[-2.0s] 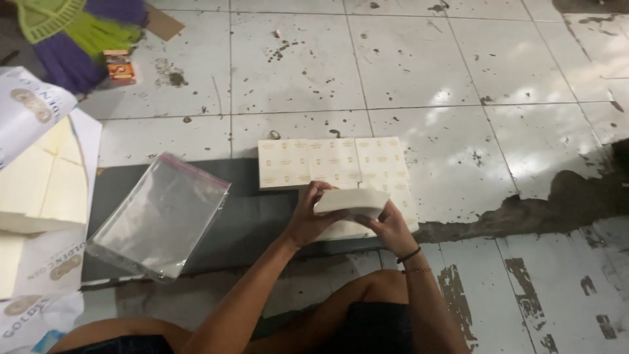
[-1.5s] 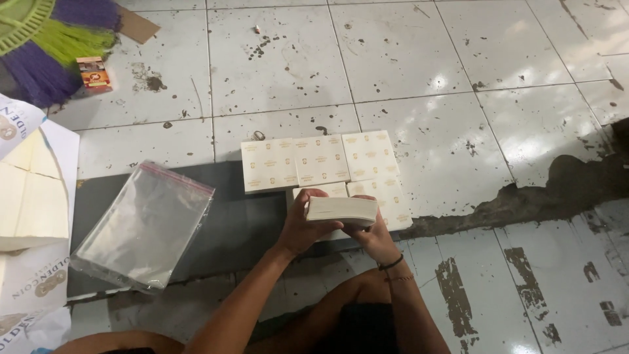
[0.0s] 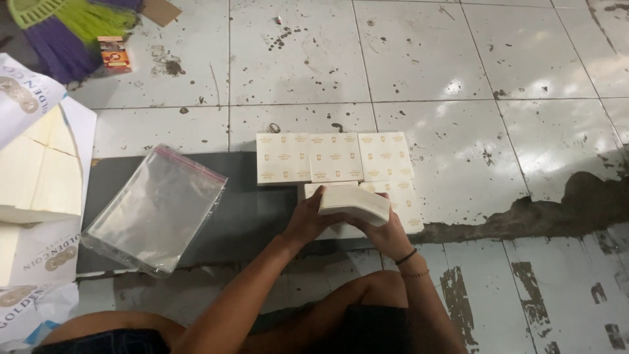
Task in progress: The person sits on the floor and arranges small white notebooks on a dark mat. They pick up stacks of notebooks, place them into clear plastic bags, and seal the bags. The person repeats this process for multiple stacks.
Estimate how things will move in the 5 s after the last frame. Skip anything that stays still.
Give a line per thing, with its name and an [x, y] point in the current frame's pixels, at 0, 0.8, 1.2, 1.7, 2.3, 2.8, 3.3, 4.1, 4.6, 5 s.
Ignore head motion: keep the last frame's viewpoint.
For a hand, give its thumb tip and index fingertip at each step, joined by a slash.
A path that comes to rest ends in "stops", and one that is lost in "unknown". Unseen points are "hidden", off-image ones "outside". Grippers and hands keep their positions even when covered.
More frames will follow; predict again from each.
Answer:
stack of white gold-patterned notebooks: [354, 205] [339, 212] [343, 214] [343, 214] [343, 214] [343, 214] [343, 214] [346, 212] [344, 209] [351, 207]
clear plastic bag: [157, 209] [157, 209] [157, 209] [155, 206] [187, 180] [231, 226] [250, 223] stops
left hand: [353, 219]/[335, 198] [248, 215]/[233, 189] [182, 239]/[177, 217] [165, 263]/[165, 227] [174, 248]/[155, 218] [224, 260]/[224, 249] [248, 258]/[261, 258] [334, 221]/[316, 205] [334, 187]/[312, 180] [354, 222]/[334, 190]
right hand: [345, 220]/[364, 197] [332, 209]/[359, 204] [221, 188]/[220, 175] [198, 190]/[206, 189] [229, 182]/[241, 163] [260, 278]/[255, 255] [293, 256]/[297, 240] [365, 199]/[371, 206] [354, 213]/[363, 193] [354, 222]/[370, 198]

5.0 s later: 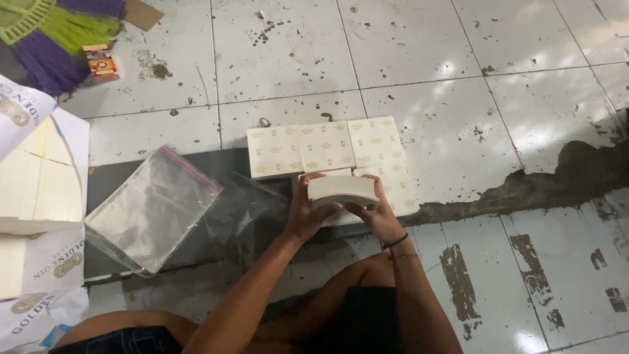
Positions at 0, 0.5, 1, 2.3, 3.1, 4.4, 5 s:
stack of white gold-patterned notebooks: [342, 192] [341, 189] [307, 292] [291, 262] [253, 299] [253, 292] [265, 284]
clear plastic bag: [248, 211] [248, 211] [248, 211] [244, 219] [240, 219] [239, 218] [224, 221]
left hand: [345, 206]/[325, 177] [340, 199]/[320, 182] [299, 281]/[295, 270] [224, 254]/[229, 252] [221, 257]/[219, 260] [225, 262]/[220, 279] [223, 262]/[212, 265]
right hand: [346, 207]/[360, 182] [342, 204]/[356, 182] [311, 286]/[317, 261] [305, 273]/[303, 259] [269, 295]/[263, 295] [275, 290]/[266, 283] [284, 285]/[265, 279]

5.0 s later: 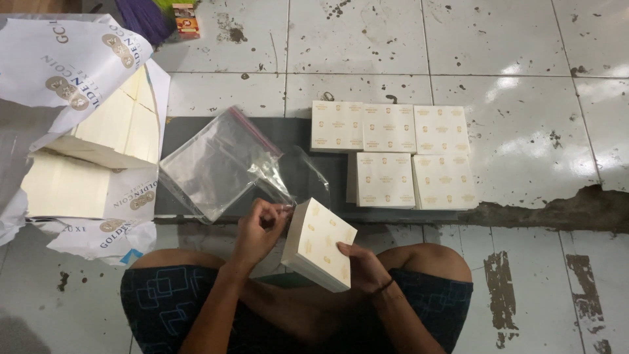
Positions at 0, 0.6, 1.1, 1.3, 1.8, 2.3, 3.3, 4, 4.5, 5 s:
stack of white gold-patterned notebooks: [319, 244] [310, 251] [346, 211] [361, 200] [367, 207] [376, 218] [363, 222] [367, 212] [382, 201] [382, 201]
clear plastic bag: [288, 179] [291, 178] [304, 135] [351, 145] [330, 159] [337, 146] [349, 149] [358, 150] [364, 144] [370, 143]
left hand: [285, 216]/[275, 216] [290, 202]/[286, 196] [310, 177]/[313, 167] [328, 191]/[331, 162] [325, 180]/[328, 176] [348, 178]/[349, 174] [340, 183]/[342, 172] [349, 188]/[353, 180] [340, 195]/[348, 183] [346, 192]/[349, 182]
right hand: [339, 247]/[318, 240] [327, 249]/[314, 245] [364, 211]/[353, 213] [381, 205]/[372, 209] [382, 201]/[380, 220] [390, 214]/[385, 225] [380, 222]/[374, 223] [384, 219]/[376, 221] [397, 208]/[389, 210] [394, 209]/[388, 206]

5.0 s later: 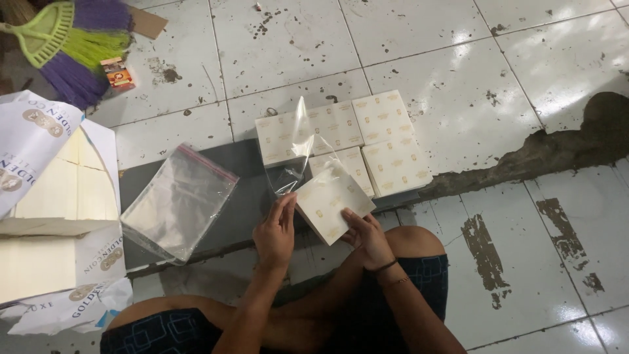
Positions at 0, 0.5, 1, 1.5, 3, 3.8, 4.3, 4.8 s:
stack of white gold-patterned notebooks: [334, 204] [334, 200] [336, 191] [334, 198] [334, 178] [340, 163] [339, 166] [341, 168]
clear plastic bag: [306, 152] [311, 149] [314, 147] [306, 150] [334, 184] [344, 166] [345, 168] [358, 167]
left hand: [293, 205]/[294, 195] [288, 202]/[271, 179] [297, 211]/[265, 185] [299, 181]/[282, 159] [332, 178]/[325, 183] [337, 168]/[337, 180] [357, 152]/[357, 136] [373, 152]/[366, 134]
right hand: [345, 208]/[343, 206] [346, 205]/[342, 204] [347, 196]/[342, 198] [346, 210]/[342, 205] [352, 195]/[345, 186] [359, 152]/[361, 151] [365, 152]/[364, 152] [405, 144]/[408, 138]

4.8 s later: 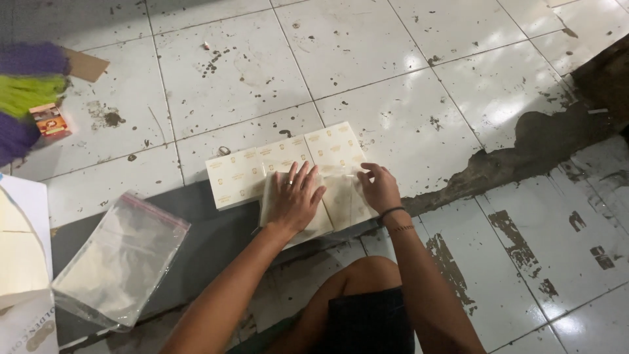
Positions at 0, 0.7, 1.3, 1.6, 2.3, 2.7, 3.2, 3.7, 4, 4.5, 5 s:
stack of white gold-patterned notebooks: [297, 205] [296, 200] [296, 200] [296, 200] [296, 200] [296, 200] [294, 198] [296, 200] [296, 200] [283, 202] [295, 207]
clear plastic bag: [314, 202] [319, 196] [317, 197] [314, 197] [311, 194] [317, 197] [312, 197] [309, 198] [308, 198] [288, 201] [293, 199]
left hand: [325, 188]/[318, 168] [351, 167]/[346, 172] [349, 164]/[349, 170] [347, 161]/[346, 166] [339, 152]/[340, 157] [333, 164]/[331, 153] [330, 197]/[327, 185] [321, 161]/[316, 163] [317, 165]/[314, 169] [268, 156]/[272, 163] [257, 204]/[262, 181]
right hand: [358, 174]/[361, 168] [360, 167]/[361, 165] [353, 166]/[356, 167] [362, 171]/[363, 171] [460, 207]/[467, 203] [366, 182]/[368, 191] [354, 194]/[357, 195] [353, 217]/[352, 213] [340, 221]/[334, 222] [330, 210]/[328, 216] [328, 201]/[334, 174]

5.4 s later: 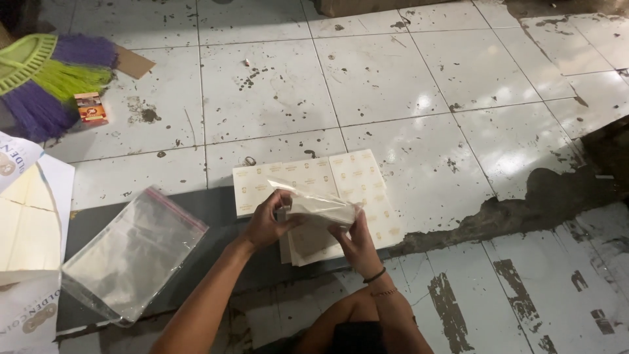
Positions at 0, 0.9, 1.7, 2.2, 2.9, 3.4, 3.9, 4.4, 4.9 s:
stack of white gold-patterned notebooks: [320, 221] [326, 221] [324, 235] stops
clear plastic bag: [318, 214] [324, 218] [320, 228] [319, 224] [323, 227] stops
left hand: [309, 223]/[297, 203] [319, 231]/[304, 220] [312, 201]/[302, 213] [302, 173]/[297, 181] [340, 215]/[345, 199] [343, 216]/[337, 204] [298, 192]/[285, 184] [303, 199]/[298, 196] [309, 203]/[303, 196]
right hand: [331, 230]/[340, 207] [344, 231]/[345, 206] [355, 191]/[349, 201] [349, 176]/[350, 181] [351, 176]/[352, 181] [356, 171]/[353, 180] [351, 196]/[352, 198] [344, 201]/[347, 199] [349, 201]/[352, 203]

